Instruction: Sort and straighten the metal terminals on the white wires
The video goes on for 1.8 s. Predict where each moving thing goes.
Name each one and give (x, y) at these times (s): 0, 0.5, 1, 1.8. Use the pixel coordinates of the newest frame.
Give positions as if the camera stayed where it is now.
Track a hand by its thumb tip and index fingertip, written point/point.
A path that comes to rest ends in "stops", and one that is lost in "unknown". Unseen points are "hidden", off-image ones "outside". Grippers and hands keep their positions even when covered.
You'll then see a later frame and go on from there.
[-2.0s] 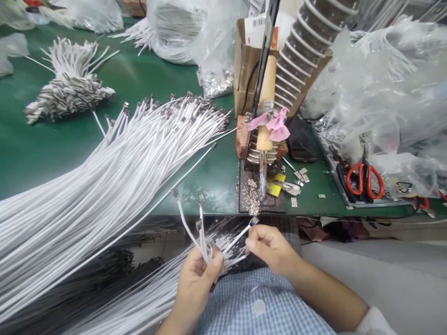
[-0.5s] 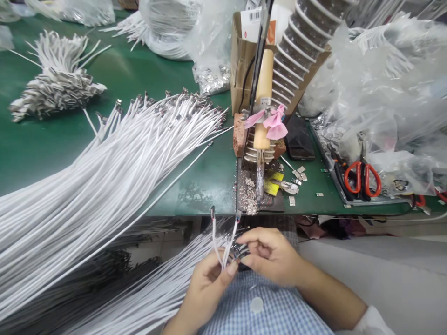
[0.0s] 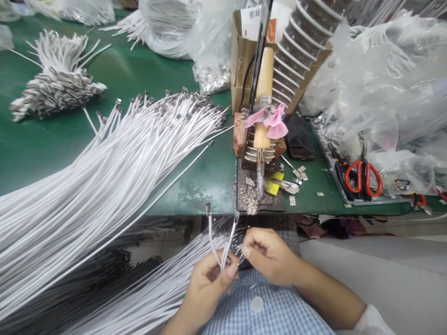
small bunch of white wires with metal terminals: (223, 256) (226, 258) (225, 258) (240, 263)
left hand: (236, 265)/(237, 266) (237, 270)/(238, 271) (234, 267)/(235, 271) (238, 270)/(243, 281)
right hand: (245, 252)/(250, 259) (236, 268)/(229, 262) (244, 261)/(250, 265) (260, 249)/(265, 256)

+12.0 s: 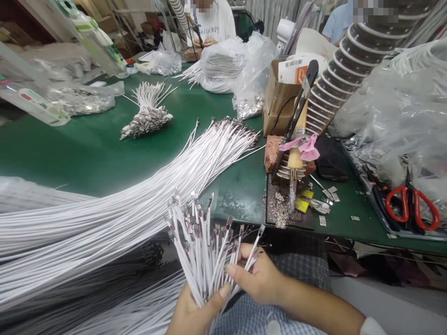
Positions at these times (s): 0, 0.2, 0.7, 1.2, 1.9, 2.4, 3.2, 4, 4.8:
left hand: (229, 282)/(222, 254) (229, 281)/(221, 254) (229, 280)/(227, 267) (232, 282)/(222, 256) (230, 277)/(223, 260) (229, 278)/(222, 261) (231, 277)/(220, 254) (236, 279)/(226, 261) (228, 277)/(221, 260)
right hand: (229, 270)/(223, 274) (230, 269)/(226, 276) (228, 269)/(234, 278) (227, 275)/(224, 274) (229, 270)/(222, 267) (233, 260)/(233, 269) (232, 268)/(231, 274) (227, 273)/(235, 268) (232, 265)/(230, 266)

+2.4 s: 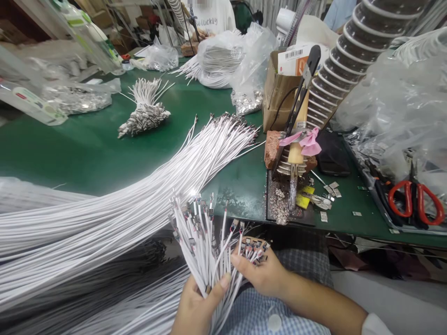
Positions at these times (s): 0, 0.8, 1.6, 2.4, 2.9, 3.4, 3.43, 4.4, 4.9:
thick bundle of white wires with metal terminals: (210, 259) (210, 259) (212, 258) (210, 257) (210, 257) (205, 256) (205, 256) (212, 252) (220, 255)
left hand: (230, 275)/(222, 258) (232, 274)/(220, 251) (236, 276)/(226, 258) (229, 273)/(221, 257) (230, 273)/(222, 260) (227, 271)/(222, 265) (226, 271)/(222, 267) (223, 264)/(222, 255) (235, 271)/(227, 253)
right hand: (233, 257)/(233, 266) (232, 265)/(231, 270) (227, 270)/(236, 265) (232, 262)/(231, 263) (231, 267)/(233, 266) (237, 263)/(244, 272) (239, 264)/(246, 272) (232, 298)/(226, 291) (237, 269)/(245, 268)

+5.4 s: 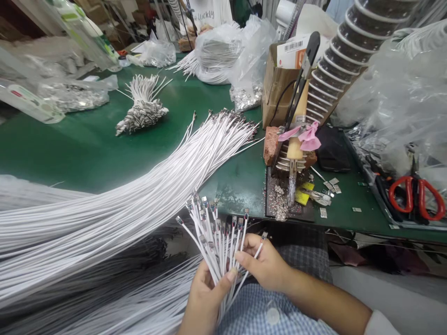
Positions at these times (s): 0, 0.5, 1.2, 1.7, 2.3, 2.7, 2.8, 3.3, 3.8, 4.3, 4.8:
thick bundle of white wires with metal terminals: (220, 253) (221, 254) (221, 254) (224, 252) (221, 254) (221, 254) (221, 254) (219, 255) (204, 254) (229, 221) (250, 202)
left hand: (235, 269)/(226, 249) (235, 270)/(225, 246) (233, 270)/(225, 248) (233, 269)/(229, 251) (233, 267)/(225, 248) (230, 265)/(223, 245) (232, 265)/(224, 245) (236, 267)/(234, 261) (224, 257)/(225, 264) (248, 238)/(245, 248) (268, 220)/(264, 229)
right hand: (237, 256)/(236, 255) (235, 259)/(233, 254) (234, 258)/(236, 260) (232, 260)/(235, 259) (233, 259)/(223, 257) (232, 259)/(224, 258) (232, 258)/(225, 261) (234, 257)/(230, 263) (251, 258)/(250, 262) (318, 247)/(311, 260) (303, 231)/(300, 224)

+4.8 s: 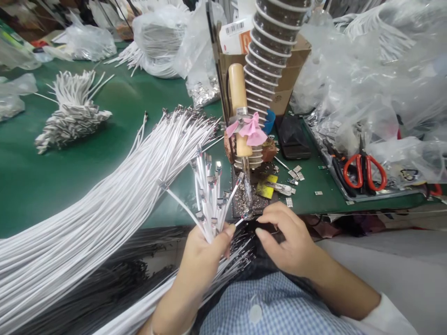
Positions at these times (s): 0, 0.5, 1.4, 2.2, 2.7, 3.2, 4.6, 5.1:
thick bundle of white wires with metal terminals: (211, 212) (216, 209) (215, 220) (197, 269) (203, 263) (201, 264) (185, 257) (186, 255)
left hand: (231, 228)/(229, 239) (234, 223)/(231, 237) (235, 235)/(231, 251) (218, 279)/(218, 276) (221, 277)/(221, 268) (215, 274)/(216, 265) (207, 268)/(203, 266) (208, 267)/(203, 263)
right hand: (265, 234)/(261, 227) (265, 217)/(261, 218) (263, 230)/(257, 233) (219, 268)/(226, 274) (215, 273)/(222, 266) (212, 272)/(219, 268) unknown

